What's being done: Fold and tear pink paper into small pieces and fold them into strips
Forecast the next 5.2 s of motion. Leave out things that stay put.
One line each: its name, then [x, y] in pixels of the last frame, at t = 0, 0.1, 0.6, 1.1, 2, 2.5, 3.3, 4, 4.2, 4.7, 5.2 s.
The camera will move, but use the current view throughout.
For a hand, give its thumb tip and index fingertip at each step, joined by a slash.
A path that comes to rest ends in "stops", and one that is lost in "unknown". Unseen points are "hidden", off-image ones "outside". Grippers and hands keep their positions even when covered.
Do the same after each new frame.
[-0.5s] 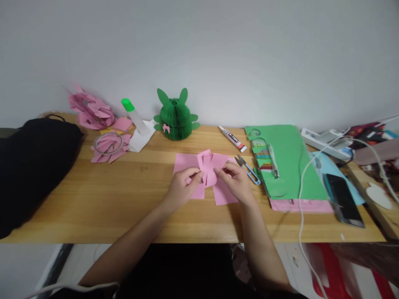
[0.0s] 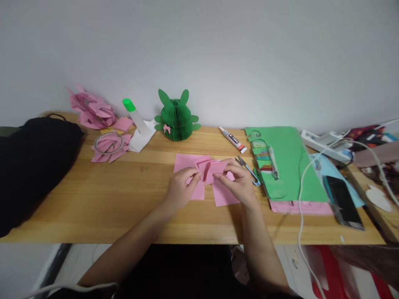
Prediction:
folded pink paper strips: [210, 169] [210, 169] [208, 169] [206, 169] [201, 173] [201, 187] [206, 217] [198, 198] [200, 199] stops
left hand: [199, 173]/[201, 180] [199, 173]/[201, 180] [201, 176]/[202, 181] [199, 174]/[201, 172] [209, 179]/[215, 173] [207, 196]/[214, 195] [192, 184]/[192, 191] [182, 200]/[185, 199] [182, 202]/[186, 200] [186, 202]/[186, 204] [186, 200]/[185, 204]
right hand: [215, 174]/[217, 176] [214, 175]/[215, 177] [212, 176]/[212, 177] [206, 176]/[209, 166] [206, 174]/[203, 173] [207, 174]/[209, 180] [195, 189]/[206, 201] [203, 200]/[203, 198] [208, 204]/[208, 196] [210, 205]/[210, 199] [211, 206]/[208, 202]

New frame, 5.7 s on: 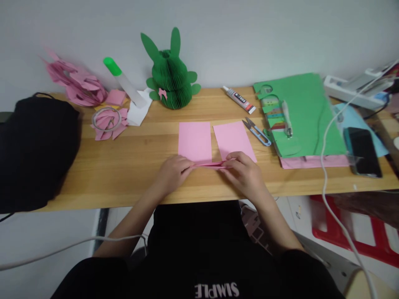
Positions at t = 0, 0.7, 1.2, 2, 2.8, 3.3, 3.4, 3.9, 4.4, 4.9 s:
folded pink paper strips: [209, 165] [209, 167] [206, 170] [217, 174] [209, 177] [207, 185] [206, 185] [204, 183] [208, 161] [202, 149]
left hand: [195, 166]/[194, 170] [196, 171]/[191, 178] [196, 169]/[192, 164] [214, 171]/[208, 186] [206, 161]/[205, 166] [205, 156]/[199, 170] [203, 156]/[197, 171] [198, 151]/[200, 161] [209, 167]/[199, 176] [205, 158]/[196, 170]
right hand: [222, 168]/[222, 168] [217, 167]/[219, 164] [215, 164]/[216, 164] [206, 169]/[209, 173] [216, 161]/[223, 173] [213, 164]/[222, 176] [212, 164]/[221, 176] [209, 163]/[219, 175] [210, 143]/[221, 157] [204, 170]/[218, 182]

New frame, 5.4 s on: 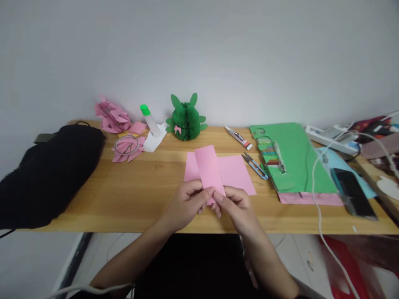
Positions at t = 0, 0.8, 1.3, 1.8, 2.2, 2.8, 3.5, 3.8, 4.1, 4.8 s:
folded pink paper strips: [210, 173] [215, 201] [214, 216] [208, 210] [213, 200] [206, 199] stops
left hand: [216, 190]/[209, 204] [206, 181]/[193, 206] [196, 184]/[197, 210] [180, 162]/[188, 174] [211, 198]/[213, 202] [200, 205]/[198, 196] [200, 209]/[197, 205] [203, 206]/[200, 202] [202, 204]/[199, 204] [196, 203]/[196, 203]
right hand: [213, 194]/[211, 208] [207, 234]/[203, 252] [204, 249]/[196, 267] [203, 234]/[199, 246] [207, 241]/[209, 253] [211, 206]/[211, 186] [221, 205]/[219, 200] [218, 204]/[216, 200] [216, 203]/[213, 204] [217, 202]/[212, 201]

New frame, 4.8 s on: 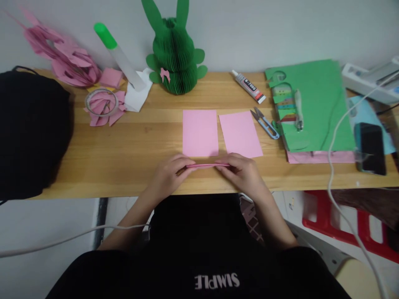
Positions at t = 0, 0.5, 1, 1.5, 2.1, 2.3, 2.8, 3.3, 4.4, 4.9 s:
folded pink paper strips: [208, 165] [208, 165] [207, 166] [209, 166] [211, 166] [218, 172] [219, 170] [187, 164] [176, 134] [152, 122]
left hand: [195, 167]/[195, 167] [196, 166]/[197, 167] [203, 167]/[204, 167] [203, 166]/[206, 170] [211, 177]/[210, 162] [216, 175]/[221, 172] [196, 172]/[206, 172] [175, 161]/[178, 169] [177, 142]/[176, 145] [152, 129]/[145, 131]
right hand: [219, 166]/[213, 165] [214, 167]/[210, 163] [209, 166]/[206, 166] [217, 166]/[214, 167] [233, 170]/[228, 170] [228, 173]/[225, 173] [243, 167]/[242, 169] [199, 162]/[205, 171] [181, 146]/[187, 154] [197, 164]/[197, 144]

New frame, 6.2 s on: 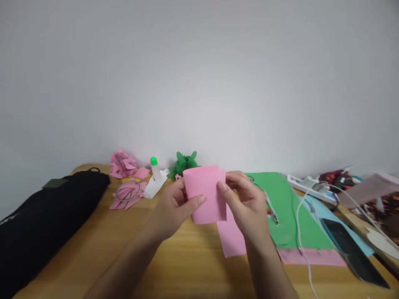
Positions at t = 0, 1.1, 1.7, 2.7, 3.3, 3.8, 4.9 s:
pink paper sheet: [205, 195] [204, 208] [203, 208] [206, 212] [206, 217] [206, 222] [203, 224]
left hand: [207, 196]/[206, 182] [203, 197]/[206, 195] [203, 198]/[205, 197] [205, 199]/[205, 194] [197, 188]/[199, 194] [191, 185]/[192, 201] [202, 194]/[198, 199]
right hand: [220, 185]/[218, 179] [220, 190]/[221, 191] [220, 190]/[221, 192] [219, 190]/[219, 195] [219, 190]/[220, 199] [220, 188]/[219, 200] [215, 191]/[217, 202]

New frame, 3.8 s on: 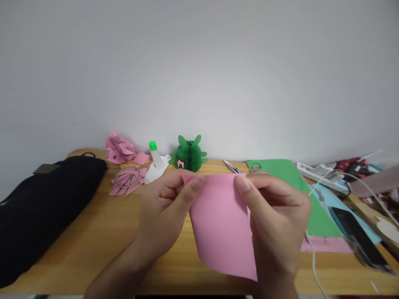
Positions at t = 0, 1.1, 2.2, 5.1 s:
pink paper sheet: [221, 223] [217, 226] [218, 202] [218, 181]
left hand: [200, 176]/[201, 194] [214, 187]/[207, 192] [204, 188]/[203, 192] [191, 174]/[197, 173]
right hand: [236, 180]/[236, 195] [231, 183]/[233, 197] [244, 182]/[249, 192] unknown

